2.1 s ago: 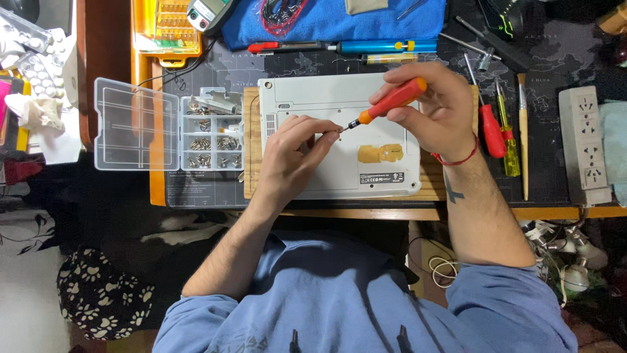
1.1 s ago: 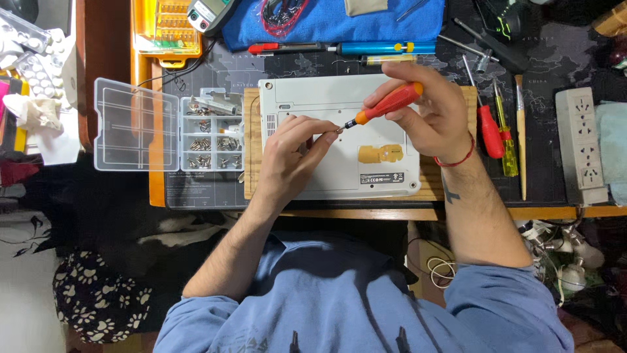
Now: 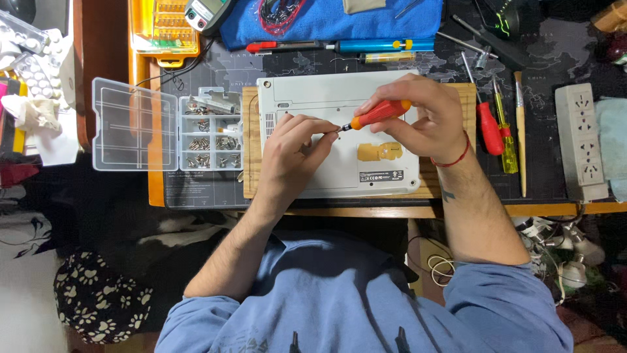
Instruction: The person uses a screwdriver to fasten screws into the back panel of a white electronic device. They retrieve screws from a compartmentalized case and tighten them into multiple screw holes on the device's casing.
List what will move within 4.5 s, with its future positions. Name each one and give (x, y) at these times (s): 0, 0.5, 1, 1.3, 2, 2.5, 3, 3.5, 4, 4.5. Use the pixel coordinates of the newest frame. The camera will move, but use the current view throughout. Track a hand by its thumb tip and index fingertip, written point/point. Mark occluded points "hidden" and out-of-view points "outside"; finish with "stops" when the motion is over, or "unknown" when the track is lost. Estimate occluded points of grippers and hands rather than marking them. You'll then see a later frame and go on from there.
red and orange screwdriver: (378, 114) (381, 109) (360, 114) (357, 117) (349, 122) (344, 127) stops
left hand: (333, 134)/(335, 131) (329, 133)/(334, 120) (322, 145)/(326, 148) (321, 146)/(326, 148) (323, 147)/(332, 142) stops
right hand: (365, 128)/(376, 93) (367, 122)/(380, 81) (353, 126)/(348, 92) (351, 129)/(345, 97) (344, 132)/(337, 104) (342, 138)/(334, 111) (342, 135)/(335, 111) (338, 138)/(330, 111) (342, 131)/(328, 105) (338, 138)/(330, 112)

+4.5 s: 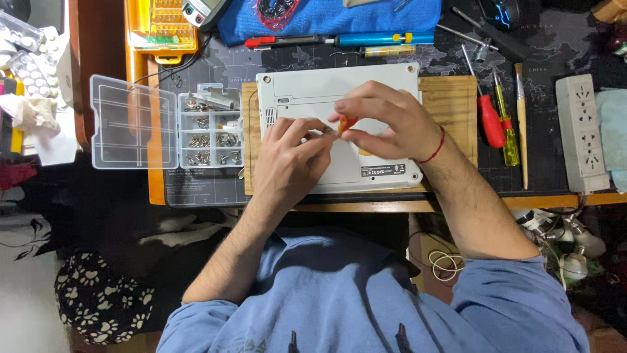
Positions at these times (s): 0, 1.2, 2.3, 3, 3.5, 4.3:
right hand: (339, 132)/(331, 106) (345, 120)/(339, 108) (342, 123)/(333, 111) (345, 121)/(344, 113) (345, 132)/(355, 116) (350, 119)/(346, 115)

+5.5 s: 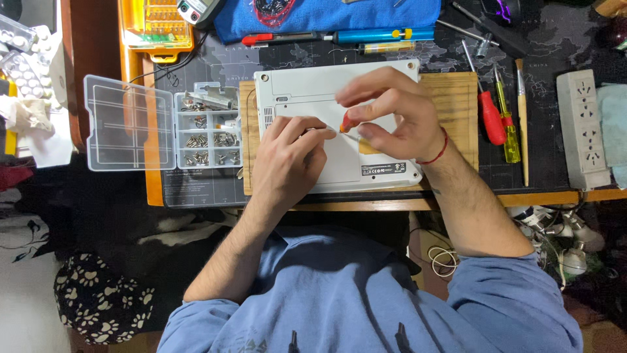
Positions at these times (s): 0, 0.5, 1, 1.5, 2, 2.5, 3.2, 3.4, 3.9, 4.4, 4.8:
red and orange screwdriver: (350, 119) (348, 116) (348, 116) (349, 120) (350, 117) (350, 119) (346, 121) (345, 119) (380, 96) (376, 81) (331, 91)
left hand: (316, 140)/(331, 138) (312, 139)/(332, 133) (314, 139)/(332, 134) (316, 140)/(331, 138) (315, 139)/(330, 137) (316, 141)/(331, 137) (315, 140)/(332, 138) (315, 141)/(332, 139) (325, 144)/(342, 132) (304, 137)/(315, 134) (201, 134)/(209, 127)
right hand: (353, 127)/(349, 115) (343, 129)/(356, 114) (353, 117)/(356, 109) (353, 129)/(352, 115) (344, 126)/(355, 111) (347, 126)/(348, 117) (340, 127)/(344, 116) (338, 127)/(345, 115) (371, 110)/(390, 78) (366, 91)/(387, 57) (319, 106)/(324, 78)

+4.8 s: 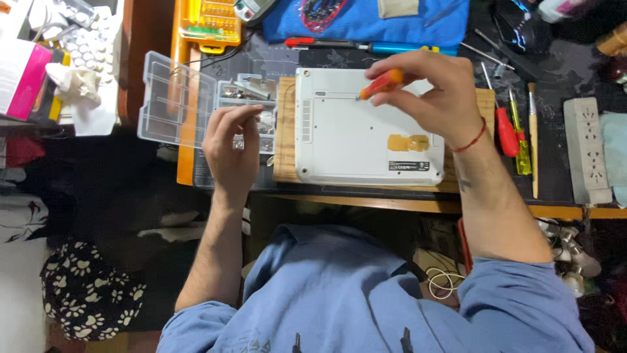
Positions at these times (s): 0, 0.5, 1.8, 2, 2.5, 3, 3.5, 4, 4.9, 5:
red and orange screwdriver: (380, 84) (264, 71) (298, 59) (329, 57) (377, 64) (381, 65) (385, 66) (378, 71) (373, 75) (371, 75)
small metal screw: hidden hidden (274, 89) (297, 87) (332, 84) stops
left hand: (249, 115)/(259, 109) (246, 119)/(250, 124) (249, 121)/(255, 108) (272, 106)/(273, 104) (326, 98)/(321, 89) (331, 99)/(333, 90) (332, 97)/(333, 91) (333, 98)/(332, 92) (334, 88)/(331, 85) (333, 87)/(331, 84)
right hand: (366, 97)/(375, 72) (261, 84)/(255, 60) (292, 68)/(293, 43) (327, 66)/(326, 39) (379, 71)/(380, 51) (386, 74)/(383, 52) (391, 75)/(390, 52) (379, 78)/(380, 56) (370, 81)/(372, 55) (372, 76)/(369, 52)

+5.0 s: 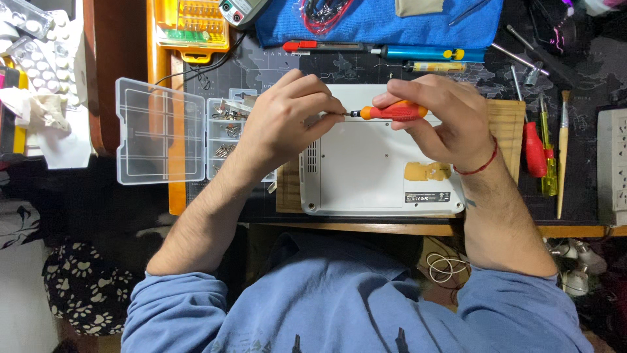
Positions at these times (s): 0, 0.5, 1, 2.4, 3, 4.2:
red and orange screwdriver: (392, 112) (386, 116) (390, 116) (352, 112) (345, 107) (348, 108)
small metal screw: (345, 115) (344, 116) (343, 117) (325, 125) (328, 124) (330, 125)
left hand: (343, 114)/(341, 111) (342, 113)/(337, 113) (339, 123)/(339, 107) (312, 137)/(318, 128) (315, 139)/(322, 125) (316, 141)/(322, 127)
right hand: (392, 111)/(392, 86) (375, 125)/(384, 95) (374, 130)/(390, 100) (348, 124)/(347, 93) (341, 113)/(330, 82) (345, 116)/(339, 84)

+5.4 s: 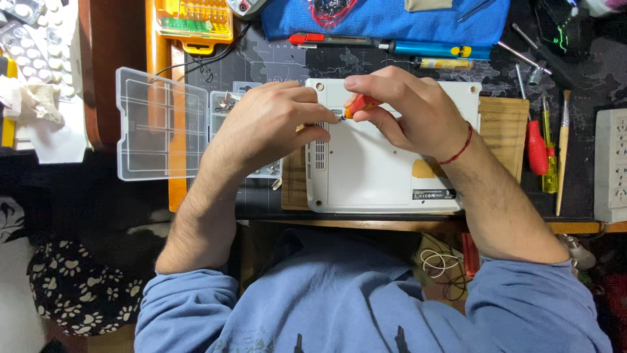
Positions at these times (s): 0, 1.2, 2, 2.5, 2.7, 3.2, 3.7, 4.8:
red and orange screwdriver: (360, 105) (356, 110) (347, 117) (349, 114) (347, 115) (352, 114) stops
left hand: (326, 135)/(331, 123) (326, 134)/(327, 125) (328, 136)/(336, 124) (327, 135)/(317, 130) (323, 135)/(327, 122) (326, 137)/(328, 119) (329, 136)/(325, 118) (331, 121)/(322, 117)
right hand: (358, 110)/(351, 84) (352, 124)/(348, 93) (354, 121)/(348, 105) (353, 117)/(358, 106) (352, 122)/(358, 109) (362, 122)/(358, 105) (354, 122)/(352, 103) (353, 131)/(336, 130)

